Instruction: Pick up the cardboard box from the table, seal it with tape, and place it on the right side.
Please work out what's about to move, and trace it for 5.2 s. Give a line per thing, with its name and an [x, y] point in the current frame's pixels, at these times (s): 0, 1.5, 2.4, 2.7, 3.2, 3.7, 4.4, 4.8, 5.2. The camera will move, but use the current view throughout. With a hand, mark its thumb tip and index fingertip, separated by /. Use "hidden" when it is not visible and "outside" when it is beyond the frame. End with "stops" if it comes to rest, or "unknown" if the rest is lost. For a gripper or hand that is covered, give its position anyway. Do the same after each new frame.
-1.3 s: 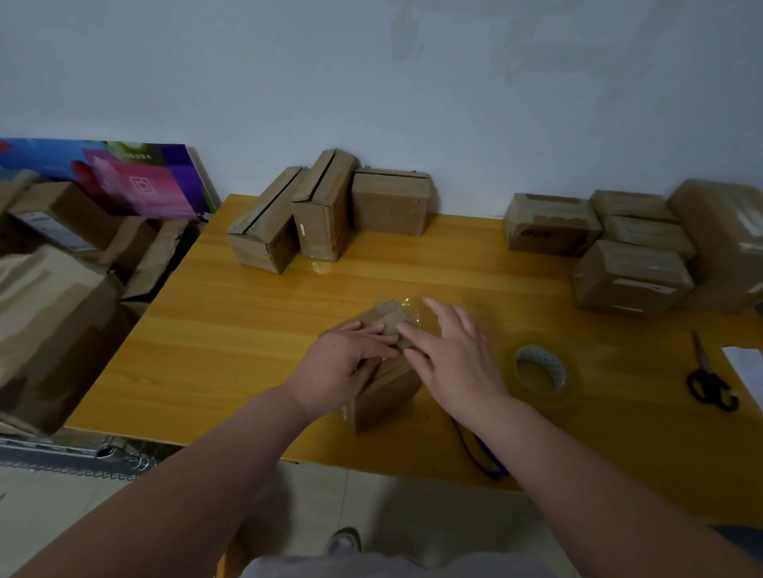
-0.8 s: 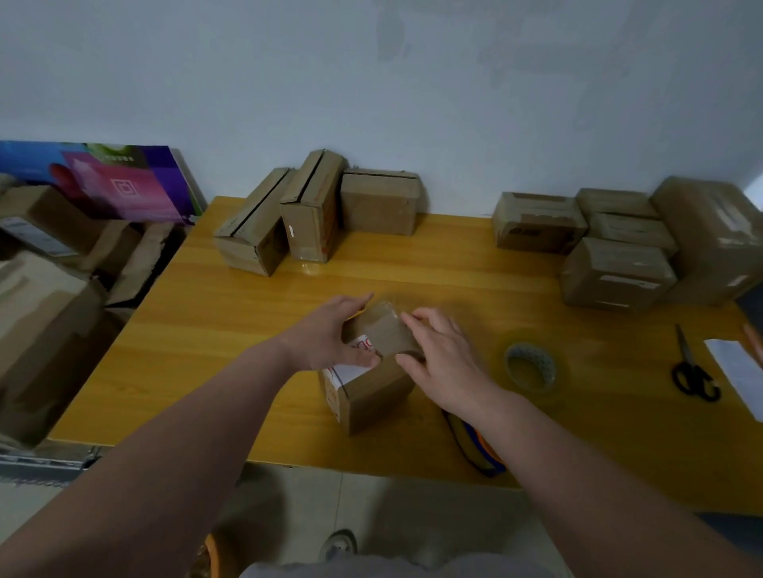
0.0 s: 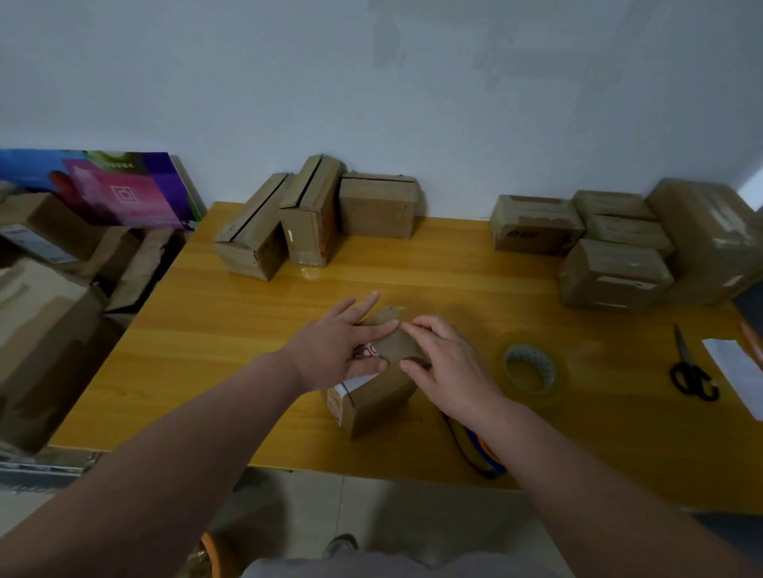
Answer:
small cardboard box with white label: [373, 373] [371, 374] [369, 375] [371, 374] [373, 375] [373, 371] [392, 285] [436, 265] [484, 250]
left hand: [389, 367]/[394, 320] [378, 366]/[356, 352] [382, 370]/[361, 354] [381, 369]/[356, 353] [377, 367]/[365, 339] [385, 391]/[370, 302] [342, 294]/[353, 252] [402, 275]/[402, 224] [443, 248]/[441, 205]
right hand: [399, 356]/[400, 314] [394, 408]/[389, 313] [399, 406]/[363, 316] [411, 401]/[382, 307] [422, 381]/[400, 341] [419, 364]/[416, 349] [424, 273]/[442, 291] [454, 273]/[487, 197] [495, 263]/[494, 192]

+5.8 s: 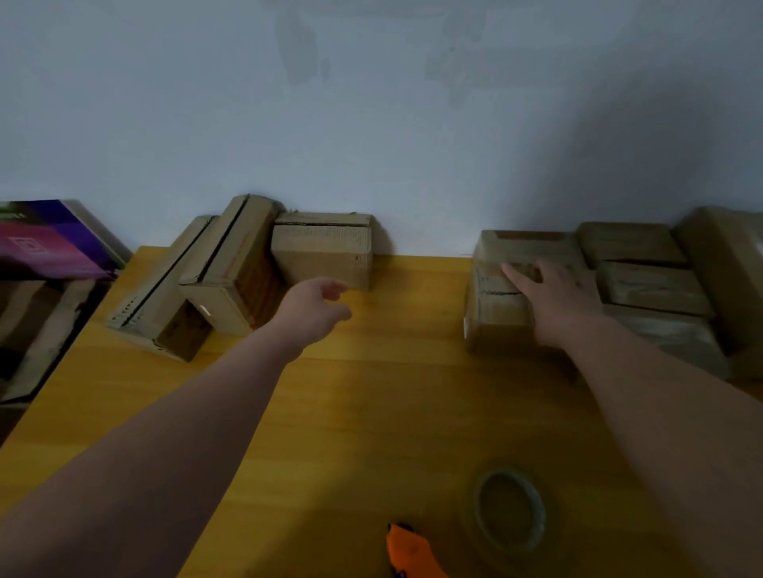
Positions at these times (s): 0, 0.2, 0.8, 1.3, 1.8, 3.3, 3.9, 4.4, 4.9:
small plain cardboard box: [323, 249] [323, 249] [323, 249] [328, 256] [325, 293] [267, 515] [270, 555] [284, 552] [280, 558]
orange and blue tape dispenser: [415, 557] [415, 557] [415, 557] [415, 557] [415, 557] [446, 565] [355, 474] [305, 482] [307, 483]
left hand: [350, 305]/[347, 281] [348, 300]/[345, 279] [334, 265]/[332, 232] [314, 262]/[323, 233] [316, 305]/[327, 283] [271, 566]/[278, 465] outside/[281, 473] outside/[286, 478] outside/[282, 484]
right hand: [537, 328]/[504, 258] [549, 322]/[519, 260] [437, 314]/[443, 245] [424, 307]/[422, 254] [404, 343]/[412, 283] outside/[435, 570] outside/[331, 466] [275, 562]/[266, 453] [284, 551]/[261, 454]

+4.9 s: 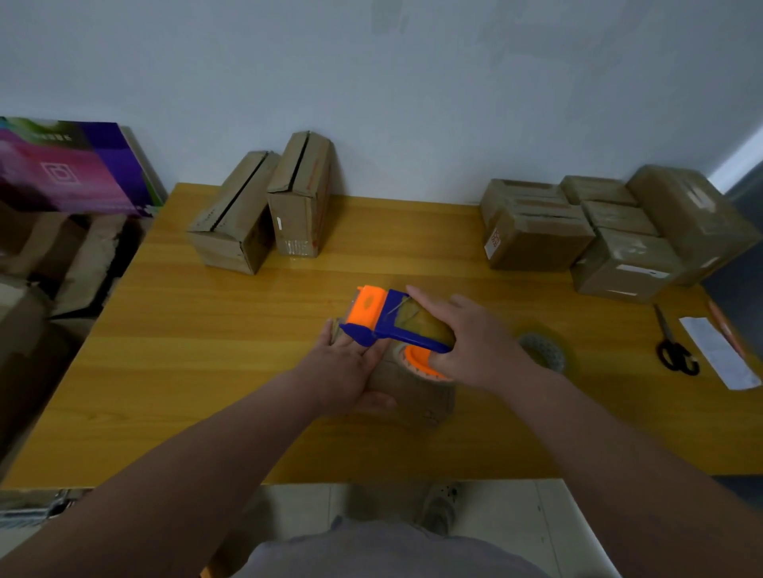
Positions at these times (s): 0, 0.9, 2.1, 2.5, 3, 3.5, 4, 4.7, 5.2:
small plain cardboard box: [393, 379] [387, 380] [387, 380] [389, 377] [391, 379] [398, 371] [333, 354] stops
orange and blue tape dispenser: [404, 331] [413, 330] [413, 345] [413, 344] [437, 351] [506, 389] [438, 385] [432, 384] [445, 393]
left hand: [392, 397]/[386, 331] [358, 318]/[355, 321] [314, 360]/[309, 367] [376, 380]/[357, 344] [378, 388]/[372, 314] [404, 384]/[374, 314] [401, 405]/[391, 326] [396, 407]/[398, 328] [391, 405]/[400, 329]
right hand: [420, 347]/[405, 275] [427, 352]/[419, 280] [417, 365]/[408, 300] [418, 364]/[409, 299] [447, 380]/[438, 312] [523, 411]/[507, 353] [444, 403]/[447, 343] [434, 394]/[421, 344] [457, 389]/[420, 357]

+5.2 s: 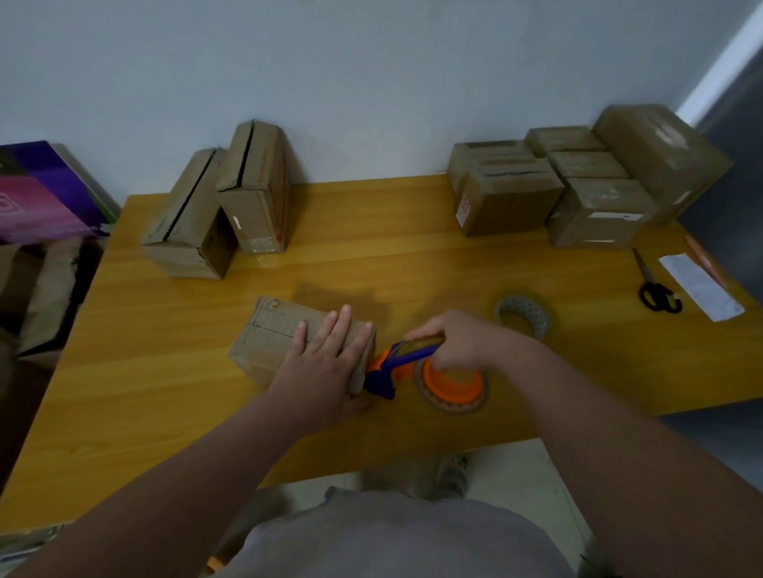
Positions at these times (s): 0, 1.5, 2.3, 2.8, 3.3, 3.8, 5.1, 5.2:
small plain cardboard box: [300, 348] [334, 309] [329, 318] stops
orange and blue tape dispenser: [424, 371] [440, 320] [393, 313] [371, 310] [435, 336] [446, 348] [416, 353] [417, 353]
left hand: [372, 391]/[370, 313] [345, 356]/[360, 293] [339, 296]/[341, 306] [316, 299]/[316, 307] [263, 326]/[251, 346] [279, 334]/[268, 358] [290, 346]/[290, 367] [290, 344]/[288, 361]
right hand: [435, 365]/[396, 339] [442, 347]/[458, 286] [411, 358]/[417, 282] [405, 353]/[394, 268] [461, 374]/[439, 296] [475, 379]/[445, 310] [442, 376]/[413, 312] [443, 374]/[414, 312]

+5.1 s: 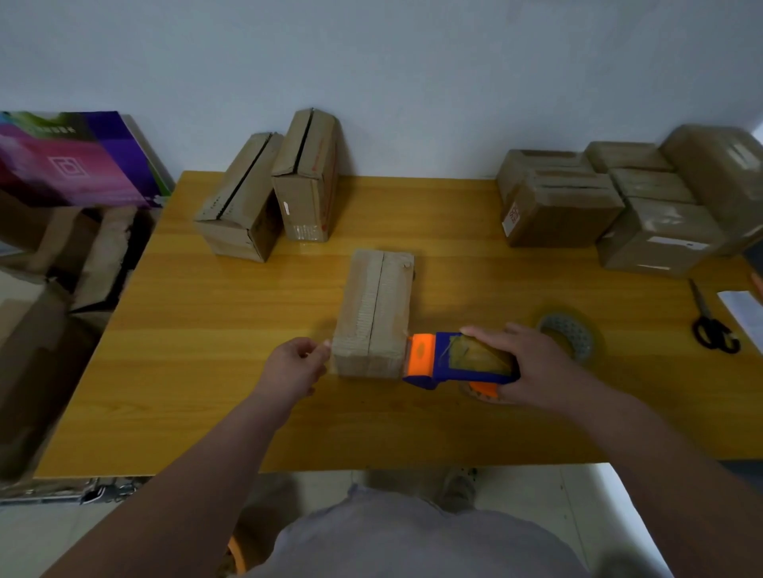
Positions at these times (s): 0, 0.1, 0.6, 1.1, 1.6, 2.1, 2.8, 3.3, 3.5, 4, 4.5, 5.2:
small plain cardboard box: [374, 313] [374, 313] [371, 314] [372, 313] [375, 309] [379, 308] [377, 311] [368, 293] [370, 321] [372, 365] stops
orange and blue tape dispenser: [463, 362] [462, 364] [453, 375] [453, 376] [502, 357] [496, 358] [508, 372] [520, 381] [513, 400] stops
left hand: [330, 337]/[327, 358] [330, 336]/[325, 351] [326, 350]/[326, 331] [406, 394]/[393, 325] [401, 412]/[400, 329] [399, 408]/[400, 327] [378, 371]/[404, 318] [355, 293]/[368, 283] [359, 263]/[368, 267] [369, 302]/[369, 298] [367, 275]/[378, 260] [379, 361]/[414, 328]
right hand: [481, 388]/[457, 319] [481, 386]/[458, 319] [478, 391]/[455, 322] [471, 391]/[450, 322] [494, 390]/[475, 313] [478, 384]/[446, 323] [476, 380]/[479, 329] [487, 366]/[492, 324] [473, 328]/[475, 296] [389, 360]/[410, 310] [386, 352]/[414, 302] [417, 310]/[408, 281]

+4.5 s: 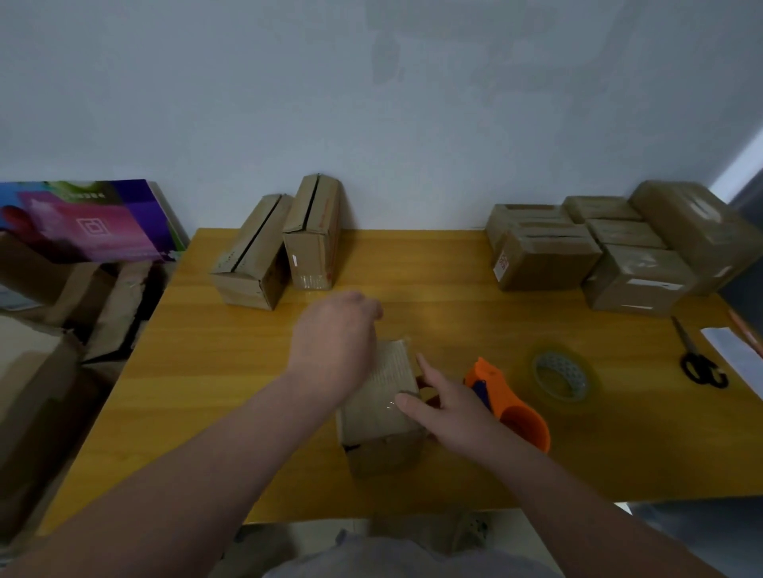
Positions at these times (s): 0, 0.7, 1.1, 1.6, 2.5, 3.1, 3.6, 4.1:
left hand: [374, 319]/[383, 306] [386, 399]/[417, 367] [379, 426]/[398, 413] [378, 424]/[398, 409] [356, 389]/[342, 337] [362, 387]/[365, 335] [356, 386]/[360, 375] [353, 374]/[350, 368]
right hand: [391, 391]/[415, 344] [419, 351]/[409, 324] [406, 359]/[399, 350] [396, 348]/[406, 355] [387, 361]/[372, 315] [389, 359]/[380, 306] [397, 373]/[393, 341] [402, 432]/[389, 324]

